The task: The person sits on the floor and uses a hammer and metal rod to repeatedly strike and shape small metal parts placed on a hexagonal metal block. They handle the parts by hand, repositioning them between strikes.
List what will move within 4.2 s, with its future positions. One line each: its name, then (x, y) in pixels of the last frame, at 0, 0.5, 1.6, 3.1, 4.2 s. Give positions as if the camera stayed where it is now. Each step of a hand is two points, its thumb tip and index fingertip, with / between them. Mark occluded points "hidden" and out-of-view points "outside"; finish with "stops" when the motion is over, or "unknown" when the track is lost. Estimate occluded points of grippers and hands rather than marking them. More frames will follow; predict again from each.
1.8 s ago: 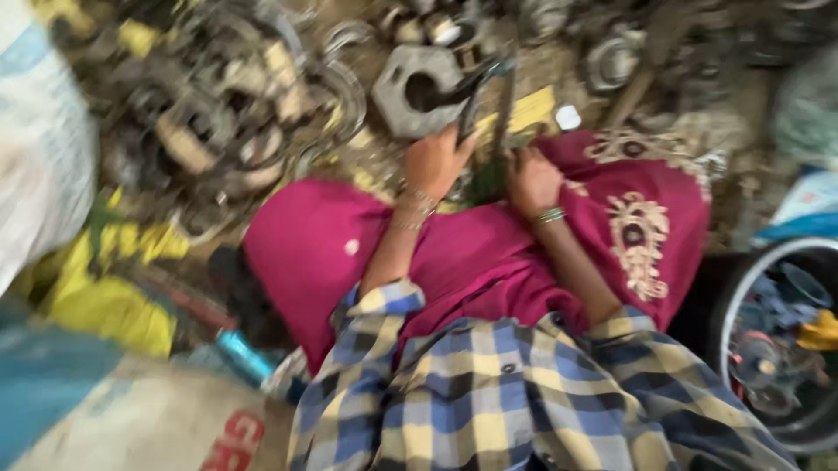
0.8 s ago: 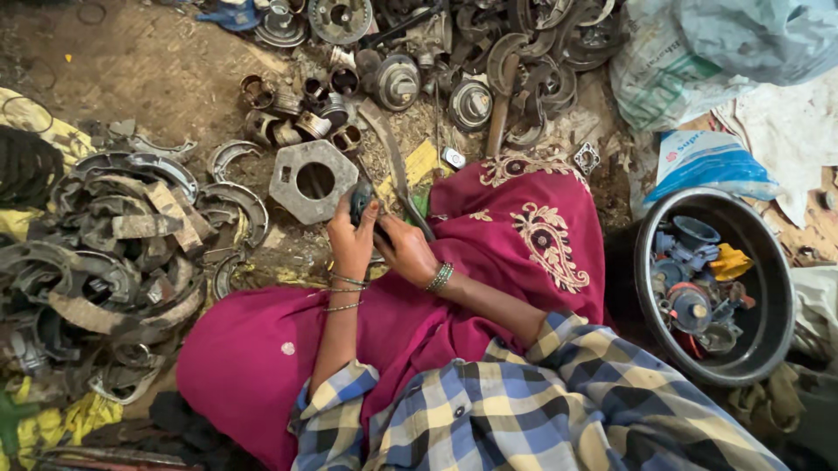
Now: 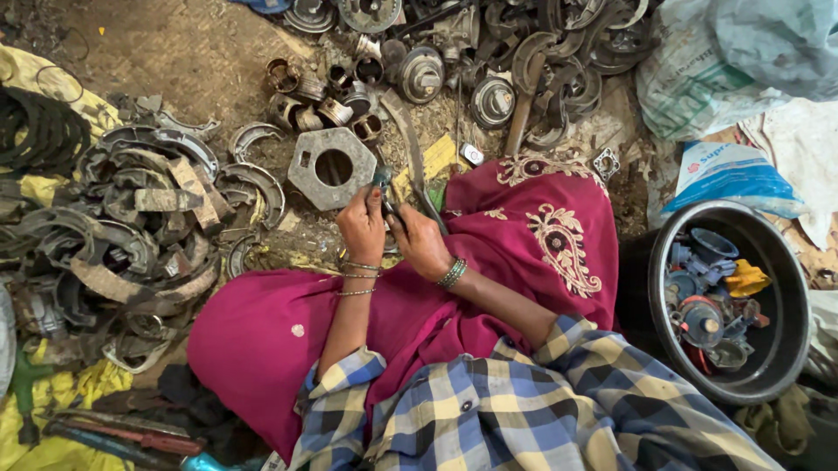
dark angled metal lever: (384, 191) (384, 193) (388, 193) (380, 203) (331, 226)
small grey metal block: hidden hidden hidden (405, 224) (406, 253)
left hand: (378, 188)/(377, 192) (371, 187)/(375, 198) (386, 175)/(379, 175) (364, 181)/(373, 188) (312, 190)/(321, 197)
right hand: (391, 218)/(399, 216) (396, 213)/(391, 225) (403, 214)/(406, 206) (402, 219)/(407, 234) (421, 285)/(411, 242)

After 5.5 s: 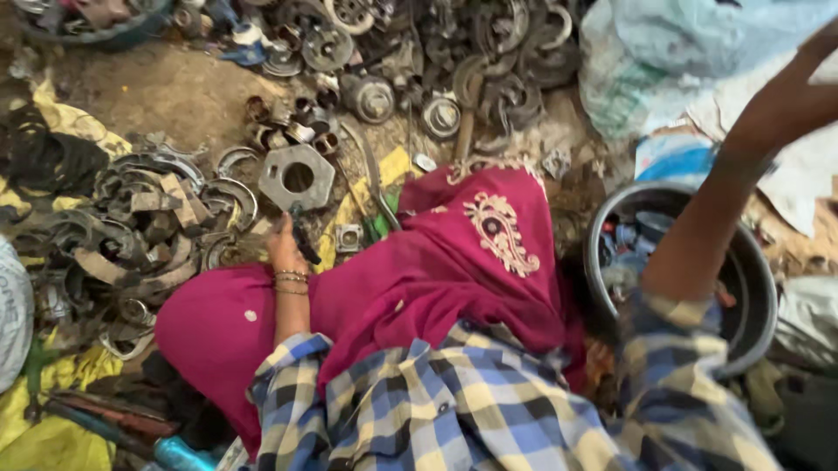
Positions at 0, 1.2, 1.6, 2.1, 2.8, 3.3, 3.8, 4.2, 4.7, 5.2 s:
dark angled metal lever: (301, 233) (375, 212) (385, 214) hidden hidden hidden hidden hidden hidden hidden
left hand: (288, 204)/(291, 206) (372, 210)/(365, 197) (378, 212)/(372, 212) (280, 144)/(274, 135) (298, 153)/(285, 143) (272, 148)/(244, 141) (315, 162)/(299, 152) (321, 167)/(306, 155) stops
right hand: (798, 44)/(837, 23) (406, 198)/(401, 188) (412, 191)/(408, 181) (421, 187)/(420, 175) (431, 206)/(430, 194) (422, 218)/(422, 207) (418, 220)/(421, 210) (415, 221)/(417, 212) (413, 221)/(412, 213) (460, 163)/(450, 156)

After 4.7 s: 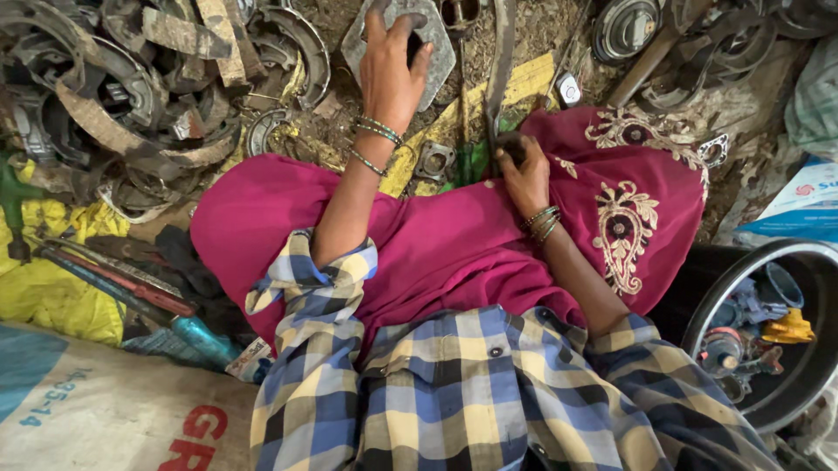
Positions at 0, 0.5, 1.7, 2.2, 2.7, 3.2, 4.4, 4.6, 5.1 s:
small silver rectangular part: (568, 89) (568, 89) hidden (554, 72) (549, 75) (577, 68) (647, 44) (628, 40) (528, 102)
long thin screwdriver: (562, 64) (562, 64) (562, 64) (551, 89) (535, 83) (545, 82) (529, 67) (562, 57) (562, 57)
left hand: (429, 46)/(416, 24) (427, 48)/(415, 24) (435, 65)/(425, 42) (526, 130)/(519, 104) (519, 128)/(509, 130) (508, 132)/(508, 143) (490, 143)/(480, 135) (495, 157)/(488, 134) (504, 135)/(496, 102)
right hand: (503, 152)/(506, 140) (600, 109)/(595, 92) (594, 67)/(609, 41) (566, 81)/(576, 56) (563, 79)/(561, 58) (595, 64)/(584, 56) (675, 42)/(660, 24) (608, 52)/(631, 23) (537, 86)/(531, 86)

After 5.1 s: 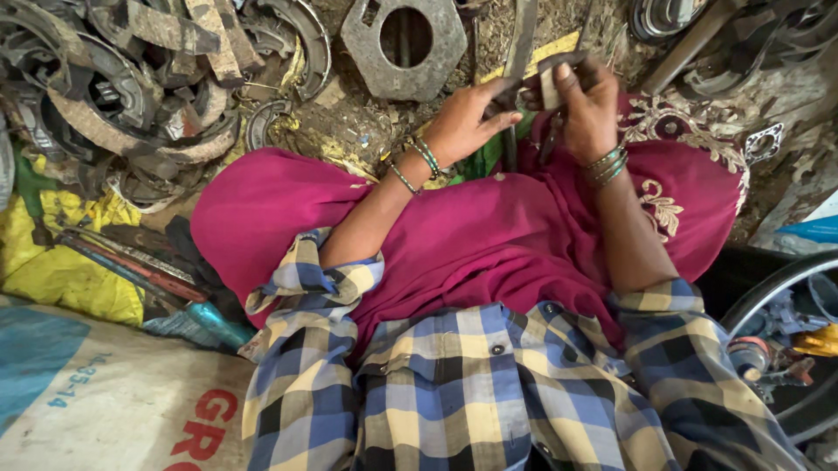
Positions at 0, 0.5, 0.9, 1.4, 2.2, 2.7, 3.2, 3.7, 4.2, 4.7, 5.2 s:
small silver rectangular part: (550, 86) (513, 96) (504, 102) (512, 84) (507, 82) (502, 82) (509, 80) (514, 81) (522, 96) (520, 91) (513, 81)
left hand: (523, 121)/(516, 83) (516, 122)/(511, 80) (510, 116)/(504, 90) (508, 95)/(498, 76) (503, 89)/(495, 75) (499, 83)/(500, 68) (502, 88)/(503, 70) (504, 84)/(509, 65) (508, 89)/(516, 77) (509, 87)/(516, 69) (515, 97)/(509, 56)
right hand: (562, 67)/(555, 66) (523, 95)/(515, 93) (524, 95)/(528, 101) (571, 52)/(572, 33) (549, 69)/(551, 63) (519, 93)/(532, 63) (541, 81)/(549, 76) (575, 54)/(587, 30) (505, 100)/(523, 76) (578, 56)/(554, 59) (530, 92)/(533, 63)

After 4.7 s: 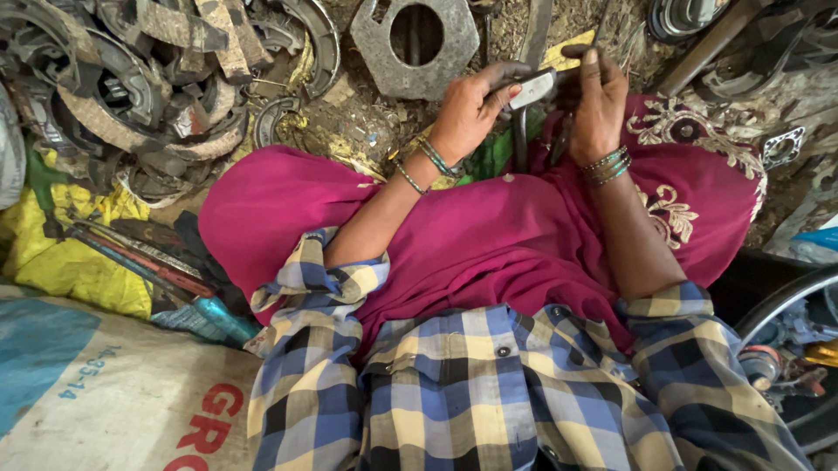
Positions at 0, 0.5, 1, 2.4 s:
small silver rectangular part: (532, 90) (525, 81) (536, 111) outside
left hand: (521, 86)/(528, 67) (527, 96)/(522, 54) (492, 78)/(493, 71) (443, 86)/(439, 80)
right hand: (593, 55)/(568, 57) (543, 91)/(546, 62) (545, 108)/(548, 89) outside

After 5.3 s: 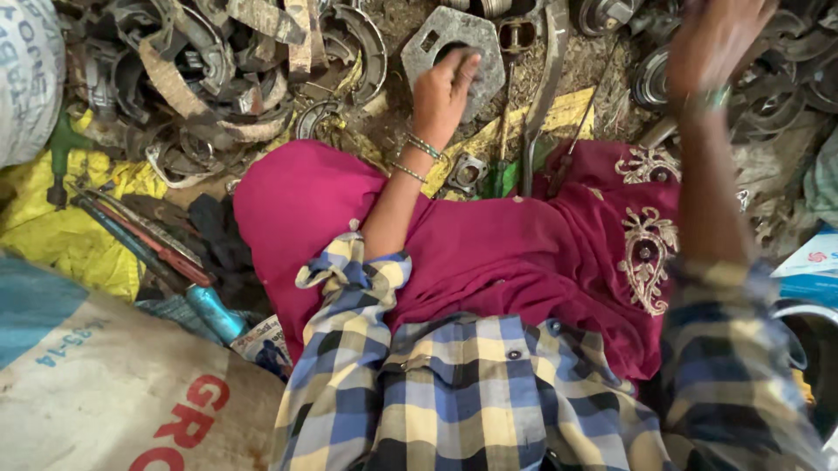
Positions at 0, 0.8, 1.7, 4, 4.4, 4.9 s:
left hand: (481, 49)/(485, 49) (431, 58)/(428, 55) (429, 74)/(421, 65) (481, 39)/(476, 26) (438, 38)/(436, 25) (405, 61)/(400, 58)
right hand: (704, 11)/outside (579, 168)/(565, 173) (796, 181)/(791, 170) outside (544, 114)/(536, 108) unknown

